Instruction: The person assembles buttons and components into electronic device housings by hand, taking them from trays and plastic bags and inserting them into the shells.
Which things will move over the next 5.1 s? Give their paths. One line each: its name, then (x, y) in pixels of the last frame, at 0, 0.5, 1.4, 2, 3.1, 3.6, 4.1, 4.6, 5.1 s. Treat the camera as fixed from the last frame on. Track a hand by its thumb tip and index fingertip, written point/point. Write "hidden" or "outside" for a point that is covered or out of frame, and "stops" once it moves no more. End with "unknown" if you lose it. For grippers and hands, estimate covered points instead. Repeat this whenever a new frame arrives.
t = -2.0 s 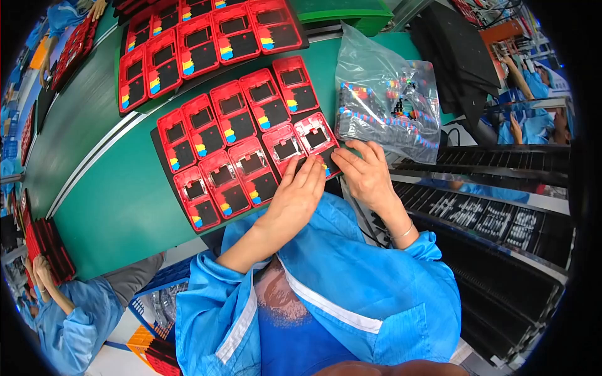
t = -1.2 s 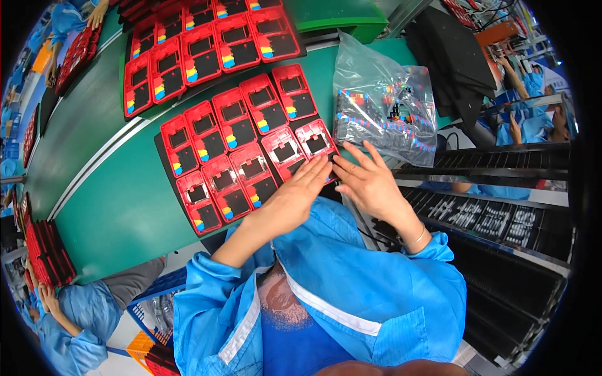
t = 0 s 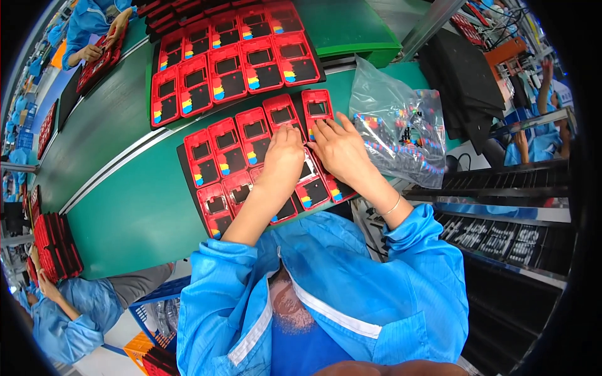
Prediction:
left hand: (294, 149)/(294, 128) (248, 159)/(266, 136) (237, 180)/(250, 152) (260, 238)/(262, 212) (237, 244)/(232, 220) (242, 237)/(233, 214) (237, 237)/(230, 213) (205, 190)/(208, 164) (206, 188)/(211, 161)
right hand: (314, 144)/(315, 127) (302, 147)/(298, 131) (278, 174)/(271, 148) (295, 227)/(294, 198) (241, 179)/(232, 160) (217, 188)/(219, 175) (219, 180)/(218, 167) (229, 181)/(222, 165) (230, 174)/(222, 161)

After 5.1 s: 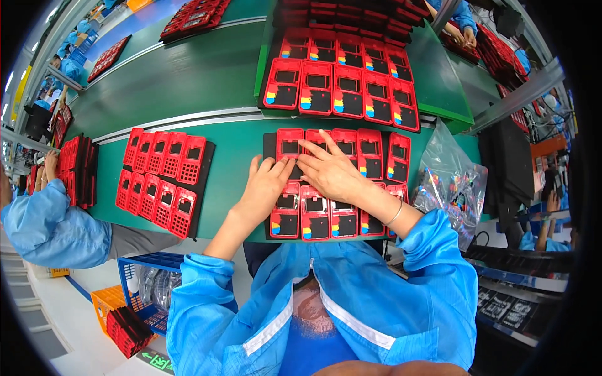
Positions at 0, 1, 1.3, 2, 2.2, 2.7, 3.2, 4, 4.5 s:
black foam tray of red housings: (340, 182) (340, 182) (340, 182) (340, 182) (340, 182) (338, 184) (329, 213) (343, 73) (345, 74)
left hand: (275, 182)/(291, 159) (267, 245)/(279, 223) (262, 248)/(274, 225) (258, 234)/(273, 213) (257, 227)/(264, 205) (256, 221)/(245, 195) (235, 243)/(225, 211) (258, 85)/(247, 64) (120, 173)/(121, 175)
right hand: (306, 178)/(302, 164) (308, 250)/(304, 229) (325, 254)/(321, 233) (355, 244)/(367, 219) (366, 241)/(379, 216) (387, 223)/(400, 205) (392, 240)/(408, 205) (412, 98)/(419, 83) (423, 174)/(424, 158)

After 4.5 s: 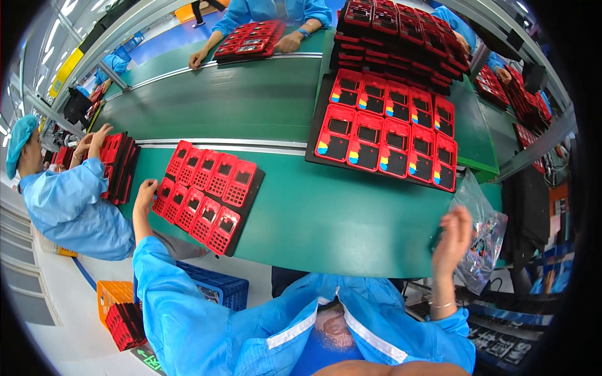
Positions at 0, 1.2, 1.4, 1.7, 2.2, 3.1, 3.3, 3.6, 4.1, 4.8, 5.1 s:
black foam tray of red housings: (204, 194) (351, 238) (363, 236) stops
clear plastic bag of keypads: (476, 235) (476, 235) (476, 235) (476, 235) (476, 235) (476, 235) (476, 235) (476, 235) (472, 233) (479, 217) (480, 216)
black keypad with colored buttons: hidden hidden (295, 258) (315, 259) (322, 253) (321, 220) hidden hidden hidden hidden (342, 223)
left hand: (159, 178)/(160, 179) (282, 252)/(281, 231) (307, 263)/(286, 226) (311, 250)/(299, 221) (315, 248)/(303, 214) (324, 252)/(319, 221) (323, 246)/(318, 215) (319, 238)/(319, 212) (314, 233)/(315, 212) (341, 239)/(350, 220) (424, 243)/(441, 235)
right hand: (449, 219)/(451, 206) (410, 244)/(423, 223) (416, 237)/(430, 212) (324, 260)/(318, 243) (325, 251)/(314, 232) (322, 213)/(323, 207) (327, 218)/(322, 211) (416, 233)/(415, 225) (465, 260)/(473, 247) (464, 232)/(474, 220) (468, 234)/(475, 222)

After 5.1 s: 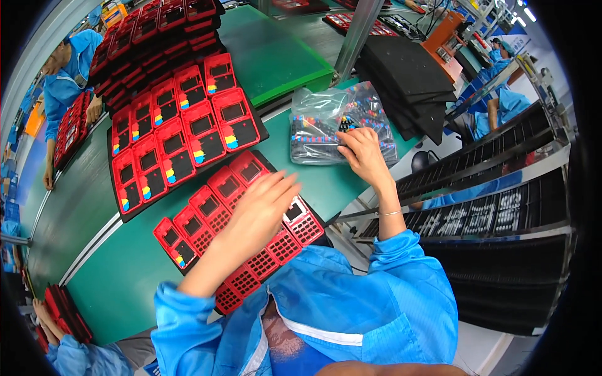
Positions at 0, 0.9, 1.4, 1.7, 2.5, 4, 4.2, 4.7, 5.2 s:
clear plastic bag of keypads: (340, 125) (346, 123) (343, 129) (343, 130) (343, 127) (331, 138) stops
stack of black keypads: hidden (348, 129) (335, 147) (332, 149) (328, 151) (203, 287) (202, 290) (204, 290) (207, 285)
left hand: (283, 205)/(296, 185) (333, 155)/(340, 136) (309, 172)/(311, 167) (311, 173)/(314, 171) (311, 178)/(319, 167) (214, 287)/(196, 274) (211, 290)/(195, 278) (213, 291)/(195, 277) (214, 289)/(195, 271)
right hand: (343, 151)/(340, 135) (360, 110)/(365, 101) (353, 154)/(358, 145) (333, 156)/(346, 142) (339, 153)/(339, 137) (205, 252)/(203, 245) (213, 245)/(204, 240) (225, 249)/(215, 245) (213, 263)/(206, 253)

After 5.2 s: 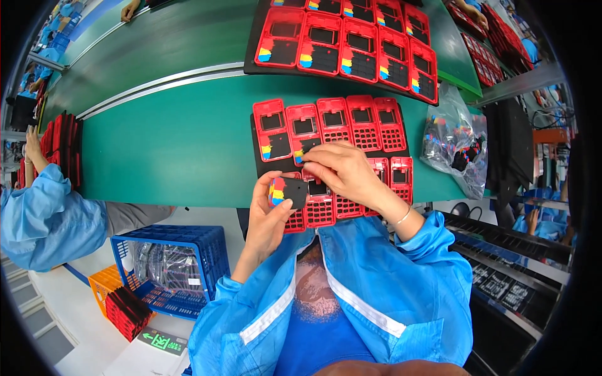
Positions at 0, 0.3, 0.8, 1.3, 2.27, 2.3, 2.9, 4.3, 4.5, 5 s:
stack of black keypads: (289, 193) (288, 197) (294, 197) (295, 194) (312, 195) (314, 196) (304, 189) stops
black keypad with colored buttons: hidden (302, 192) (337, 145) stops
black keypad with colored buttons: hidden hidden hidden hidden (326, 193) (328, 193) (367, 140) stops
left hand: (291, 201)/(277, 171) (287, 197)/(279, 179) (291, 196)/(283, 183) (293, 193)/(285, 181) (311, 194)/(308, 174) (313, 195)/(311, 175) (305, 188)/(298, 170) (312, 191)/(310, 175) stops
right hand: (311, 174)/(308, 160) (311, 195)/(309, 179) (343, 139)/(341, 131) (348, 153)/(339, 141) (335, 190)/(329, 173) (338, 191)/(331, 175) (379, 155)/(374, 143) (395, 146)/(392, 133) (401, 140)/(395, 128) (406, 139)/(395, 123)

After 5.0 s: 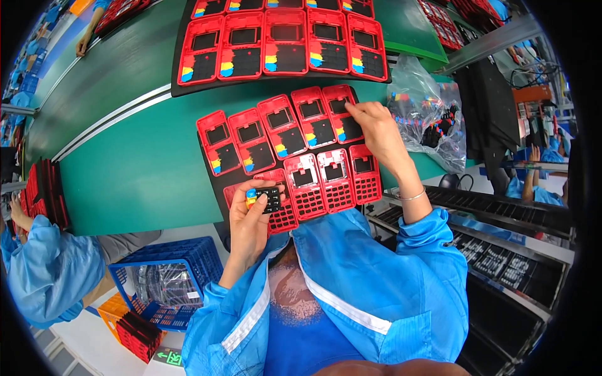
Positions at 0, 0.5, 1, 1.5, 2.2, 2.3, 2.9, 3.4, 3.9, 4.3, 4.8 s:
stack of black keypads: (263, 199) (258, 197) (226, 224) hidden hidden hidden hidden hidden hidden hidden hidden
black keypad with colored buttons: hidden hidden (255, 190) (252, 222) (246, 222) stops
black keypad with colored buttons: hidden hidden hidden hidden (226, 238) (236, 235) (282, 220) (279, 214) (276, 213) (279, 212) hidden
stack of black keypads: hidden hidden hidden hidden hidden hidden hidden (437, 136) (428, 122) (430, 125) (365, 203)
left hand: (263, 198)/(261, 182) (247, 198)/(249, 169) (211, 223)/(212, 207) (256, 238)/(247, 223) (233, 234)/(203, 205) (233, 235)/(196, 204) (274, 232)/(261, 210) (283, 229)/(277, 210) (280, 224)/(284, 206) (283, 226)/(286, 207) (294, 205)/(307, 170)
right hand: (365, 123)/(350, 108) (358, 134)/(346, 123) (261, 203)/(256, 192) (268, 243)/(255, 231) (260, 229)/(250, 218) (252, 243)/(239, 229) (283, 219)/(276, 208) (326, 188)/(317, 179) (412, 112)/(416, 101) (408, 108)/(413, 95) (363, 212)/(360, 175)

